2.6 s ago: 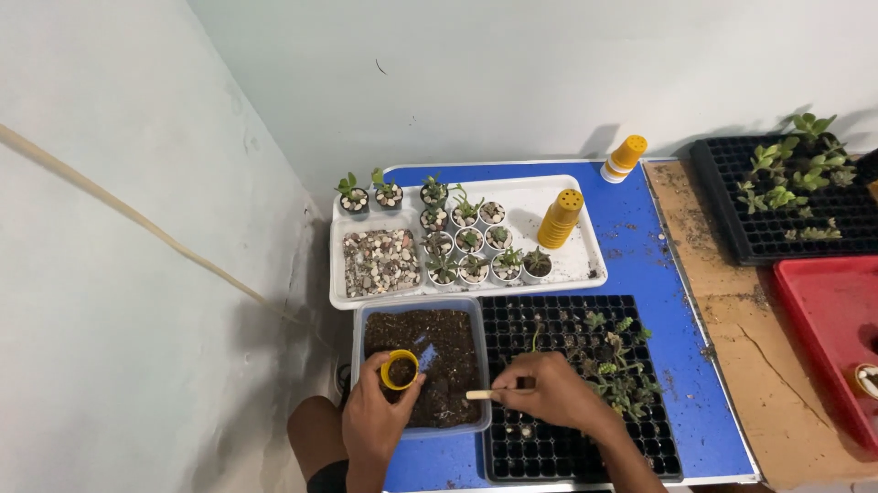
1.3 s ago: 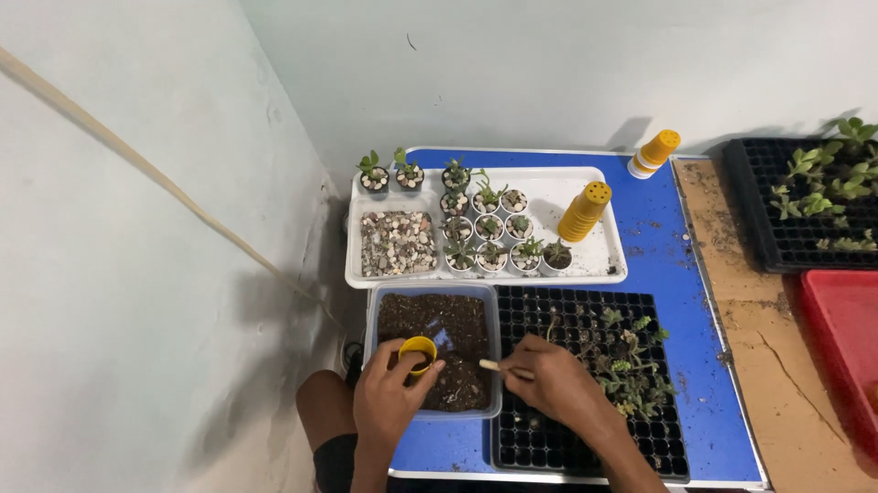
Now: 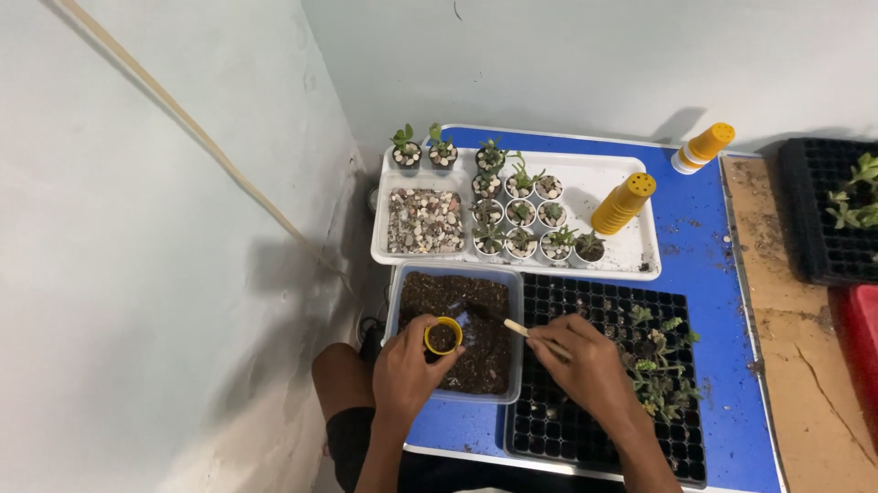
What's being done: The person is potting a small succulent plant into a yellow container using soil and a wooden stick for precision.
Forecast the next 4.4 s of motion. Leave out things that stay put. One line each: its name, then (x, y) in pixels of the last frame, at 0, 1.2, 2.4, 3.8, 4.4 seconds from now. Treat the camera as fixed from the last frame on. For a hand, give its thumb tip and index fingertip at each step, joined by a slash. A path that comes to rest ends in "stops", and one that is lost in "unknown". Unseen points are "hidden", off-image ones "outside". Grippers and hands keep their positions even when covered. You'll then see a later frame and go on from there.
mini shovel with wooden handle: (519, 329) (522, 337) (508, 367) (476, 380) (545, 333)
right hand: (536, 346)/(533, 332) (542, 349)/(540, 337) (530, 373)/(526, 367) (493, 387)/(490, 376) (567, 347)/(568, 335)

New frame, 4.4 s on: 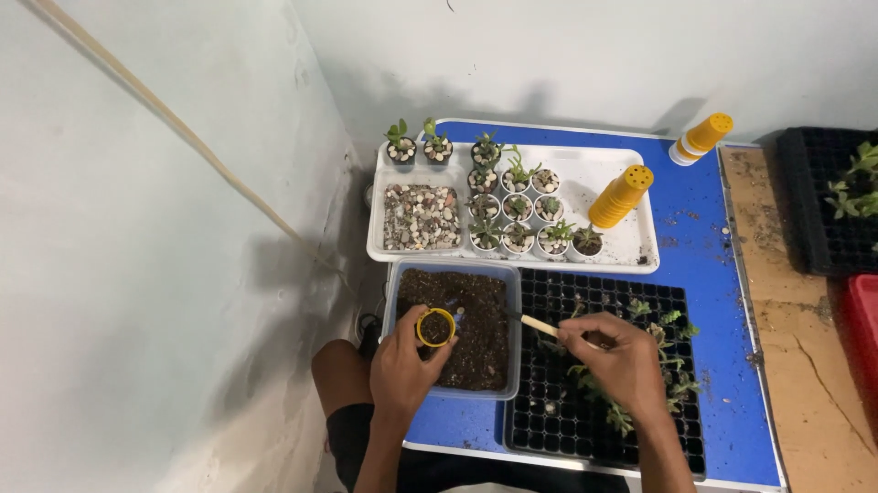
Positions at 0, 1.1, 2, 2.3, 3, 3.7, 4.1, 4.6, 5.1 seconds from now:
mini shovel with wooden handle: (540, 326) (468, 374) (504, 338) (521, 335) (495, 369) (506, 336) (511, 348) (489, 370) (490, 369)
left hand: (449, 343)/(420, 309) (443, 341)/(423, 318) (450, 345)/(420, 306) (447, 344)/(429, 322) (445, 342)/(423, 343) (447, 344)/(420, 326) (445, 343)/(433, 331) (440, 339)/(430, 336) (452, 345)/(430, 342)
right hand: (563, 340)/(563, 328) (485, 382)/(484, 376) (530, 347)/(532, 338) (540, 341)/(540, 335) (522, 364)/(522, 358) (532, 351)/(529, 344) (532, 357)/(527, 349) (511, 379)/(505, 369) (507, 388)/(510, 371)

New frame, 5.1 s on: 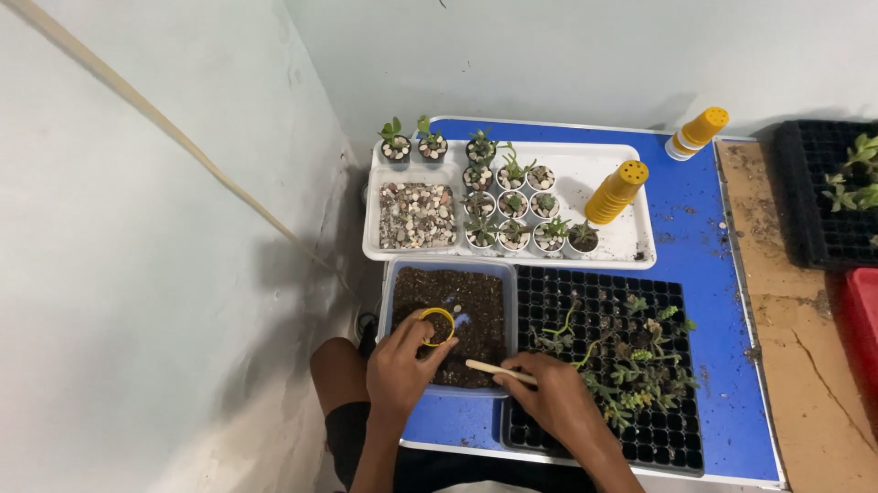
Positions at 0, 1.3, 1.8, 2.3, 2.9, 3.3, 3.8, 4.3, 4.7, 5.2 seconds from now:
mini shovel with wooden handle: (486, 367) (478, 378) (486, 363) (481, 378) (504, 339) (512, 339) (493, 369) stops
left hand: (448, 343)/(426, 340) (446, 341)/(423, 335) (445, 341)/(421, 340) (446, 342)/(416, 327) (446, 346)/(418, 317) (446, 347)/(422, 335) (448, 346)/(432, 332) (452, 343)/(432, 341) (452, 342)/(433, 333) (452, 343)/(433, 332)
right hand: (502, 385)/(506, 368) (494, 395)/(495, 383) (502, 381)/(503, 366) (500, 391)/(499, 380) (526, 358)/(524, 338) (531, 356)/(525, 336) (546, 377)/(536, 352) (628, 357)/(613, 333) (603, 395)/(589, 362) (594, 386)/(589, 372)

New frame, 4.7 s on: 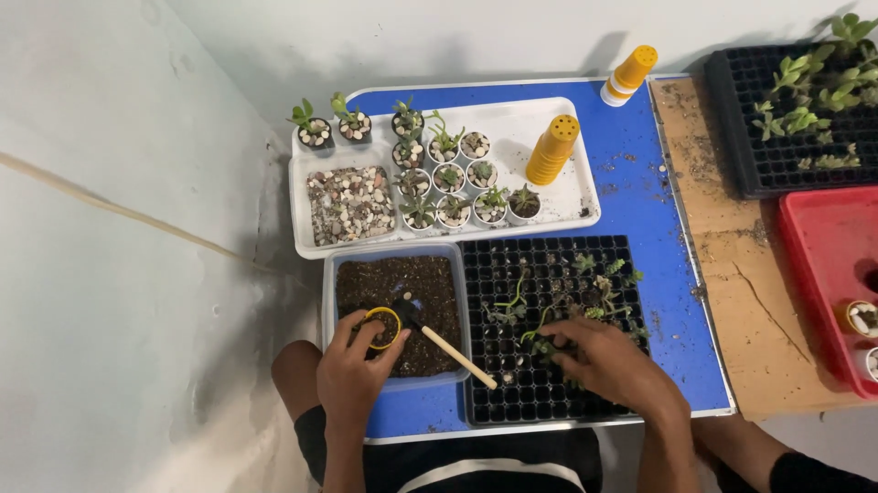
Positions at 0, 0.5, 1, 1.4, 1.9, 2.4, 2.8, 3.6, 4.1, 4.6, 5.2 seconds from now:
small yellow pot: (381, 329) (382, 329) (383, 329) (390, 329) (390, 331) (389, 333) (385, 335) (388, 342) (383, 341) (373, 331) (363, 323)
mini shovel with wooden handle: (447, 349) (447, 349) (447, 349) (447, 349) (447, 349) (447, 349) (447, 349) (447, 349) (447, 349) (439, 351) (442, 321)
small succulent cutting: (543, 346) (546, 343) (540, 323) (460, 322) (399, 326) (402, 327) (396, 332) (387, 328) (381, 328) (369, 315) (350, 315)
left hand: (399, 337)/(378, 330) (399, 337)/(378, 330) (401, 340)/(370, 327) (403, 344)/(382, 334) (408, 338)/(388, 336) (404, 341)/(385, 342) (403, 339)/(376, 340) (411, 348)/(385, 342) (409, 350)/(389, 345) (389, 342)/(385, 339) (386, 334)/(363, 332)
right hand: (558, 364)/(542, 333) (549, 355)/(544, 342) (556, 328)/(550, 319) (471, 328)/(460, 313) (408, 323)/(402, 311) (407, 330)/(399, 318) (402, 336)/(392, 325) (394, 335)/(386, 317) (386, 339)/(377, 312) (446, 375)/(447, 354) (471, 338)/(458, 319)

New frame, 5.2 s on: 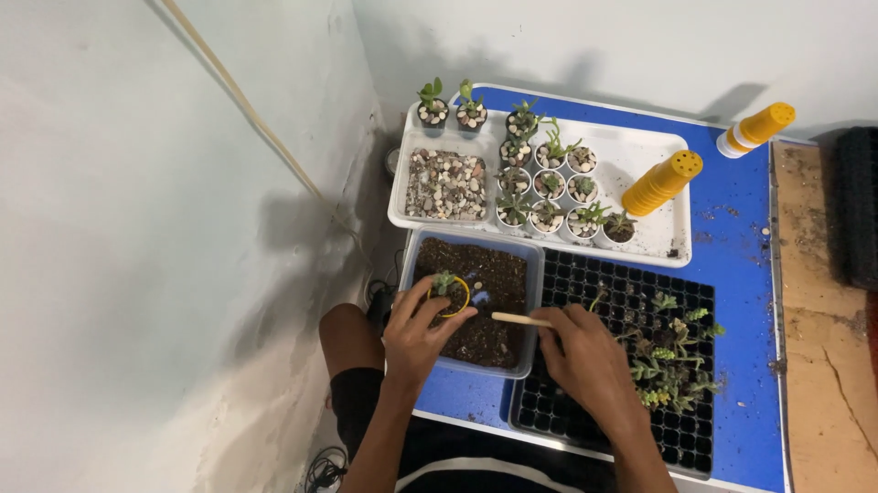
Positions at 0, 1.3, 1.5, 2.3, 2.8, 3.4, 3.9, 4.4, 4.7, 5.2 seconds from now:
small yellow pot: (450, 296) (447, 307) (447, 305) (451, 310) (453, 310) (458, 312) (460, 318) stops
mini shovel with wooden handle: (513, 319) (537, 314) (519, 313) (552, 311) (494, 343) (487, 348) (566, 315) (537, 305) stops
small succulent cutting: (443, 285) (456, 288) (458, 290) (454, 311) (454, 312) (458, 316) (457, 318) (462, 321) stops
left hand: (468, 313)/(449, 304) (468, 319)/(446, 310) (470, 321)/(440, 309) (473, 322)/(445, 302) (476, 324)/(443, 301) (473, 330)/(439, 313) (469, 336)/(442, 322) (471, 337)/(450, 318) (481, 344)/(451, 314) (483, 349)/(457, 305)
right hand: (547, 340)/(538, 318) (572, 325)/(573, 312) (553, 321)/(554, 308) (589, 320)/(592, 304) (523, 352)/(520, 336) (509, 359)/(512, 346) (597, 330)/(600, 314) (563, 318)/(569, 300) (568, 321)/(575, 302) (571, 323)/(575, 304)

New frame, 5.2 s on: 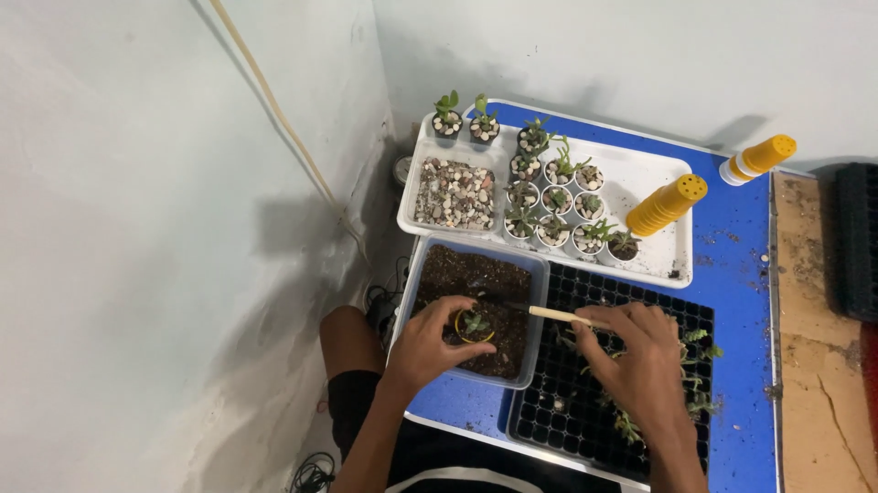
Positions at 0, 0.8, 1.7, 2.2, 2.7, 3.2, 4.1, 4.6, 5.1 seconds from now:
small yellow pot: (475, 326) (475, 327) (475, 330) (457, 317) (454, 318) (459, 323) (476, 314) stops
mini shovel with wooden handle: (551, 314) (571, 322) (556, 313) (555, 325) (509, 330) (548, 337) stops
small succulent cutting: (475, 325) (470, 326) (471, 330) (450, 314) (455, 315) (457, 319) (478, 307) (491, 312) (486, 307)
left hand: (491, 353)/(467, 309) (485, 352)/(474, 298) (484, 353)/(472, 300) (480, 335)/(453, 296) (486, 333)/(454, 289) (492, 357)/(469, 304) (456, 307)/(480, 282) (455, 303)/(483, 280) (468, 315)/(487, 285)
right hand: (580, 331)/(585, 314) (602, 341)/(606, 319) (588, 331)/(592, 311) (580, 345)/(584, 329) (523, 357)/(524, 334) (465, 359)/(473, 318) (493, 319)/(482, 296) (504, 315)/(490, 294) (502, 315)/(486, 293)

